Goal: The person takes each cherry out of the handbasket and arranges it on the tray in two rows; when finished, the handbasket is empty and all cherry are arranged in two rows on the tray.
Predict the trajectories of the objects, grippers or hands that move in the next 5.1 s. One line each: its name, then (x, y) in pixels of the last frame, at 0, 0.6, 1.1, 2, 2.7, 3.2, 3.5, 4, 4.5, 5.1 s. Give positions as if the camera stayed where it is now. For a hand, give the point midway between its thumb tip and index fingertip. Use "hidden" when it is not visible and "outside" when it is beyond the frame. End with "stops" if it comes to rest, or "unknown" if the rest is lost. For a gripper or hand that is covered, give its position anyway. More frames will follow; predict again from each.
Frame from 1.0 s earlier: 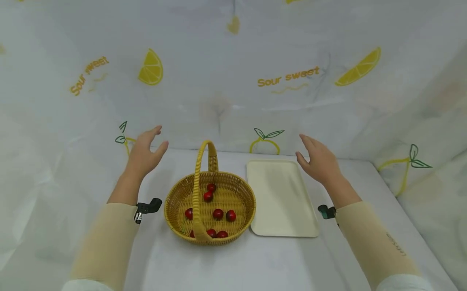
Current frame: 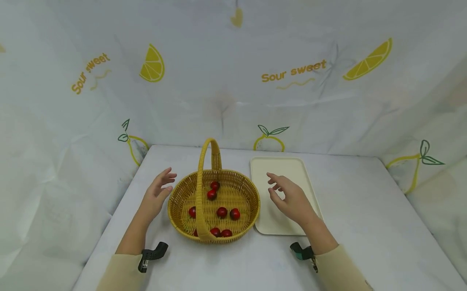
red cherry: (235, 214) (235, 214) (235, 214) (235, 211) (233, 208) (238, 196) (248, 186) (262, 171) (260, 165) (255, 163)
left hand: (176, 177) (183, 185) stops
right hand: (274, 183) (259, 193) (245, 196) (237, 214) (237, 214) (241, 200) (253, 190) (268, 173) (265, 165) (261, 162)

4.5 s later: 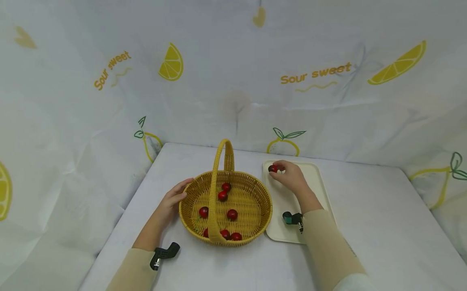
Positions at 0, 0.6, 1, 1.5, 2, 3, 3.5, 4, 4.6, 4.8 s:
right hand: (278, 169) (274, 166) (275, 165) (279, 161) (275, 161) (243, 187) (234, 199) (234, 209) (234, 219) (234, 217)

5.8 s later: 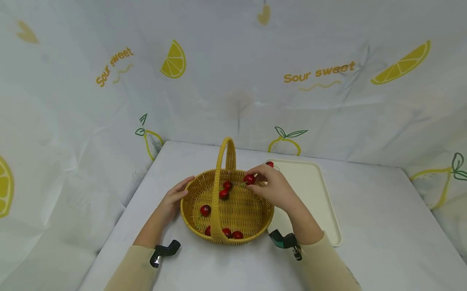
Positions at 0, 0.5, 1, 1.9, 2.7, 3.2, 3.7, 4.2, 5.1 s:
red cherry: (249, 179) (268, 162) (273, 161) (271, 170) (270, 172) stops
right hand: (253, 182) (274, 163) (278, 161) (276, 172) (276, 174) (280, 171) (278, 167) (266, 176) (240, 222)

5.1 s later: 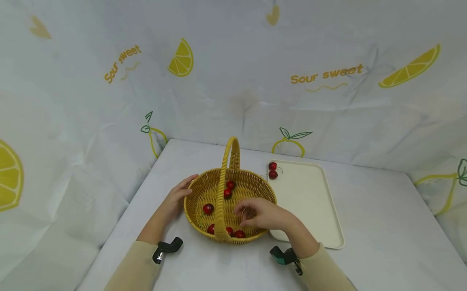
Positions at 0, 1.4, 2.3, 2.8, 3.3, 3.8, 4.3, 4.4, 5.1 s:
red cherry: (239, 234) (239, 224) (254, 194) (273, 182) (280, 178) (276, 180) (273, 181) stops
right hand: (243, 222) (247, 227) (262, 196) (279, 184) (285, 180) (280, 182) (277, 181) (278, 181) (284, 174)

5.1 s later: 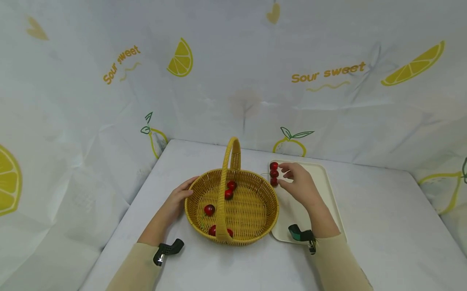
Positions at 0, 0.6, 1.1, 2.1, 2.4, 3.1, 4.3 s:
red cherry: (230, 233) (230, 233) (230, 233) hidden hidden hidden (251, 192)
right hand: (285, 174) (274, 174) (255, 189) (230, 227) (231, 234) (233, 233) (258, 196)

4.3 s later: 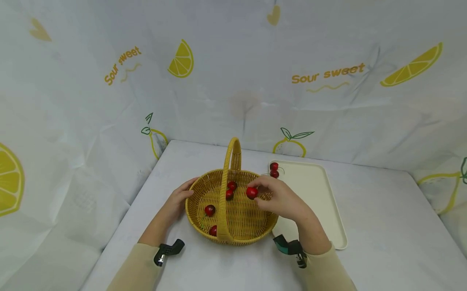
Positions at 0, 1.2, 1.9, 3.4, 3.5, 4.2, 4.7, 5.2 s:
red cherry: (252, 192) (282, 184) (277, 189) hidden hidden (277, 193) stops
right hand: (258, 196) (288, 186) (282, 193) (269, 183) (263, 184) (227, 213) (222, 230) (218, 235)

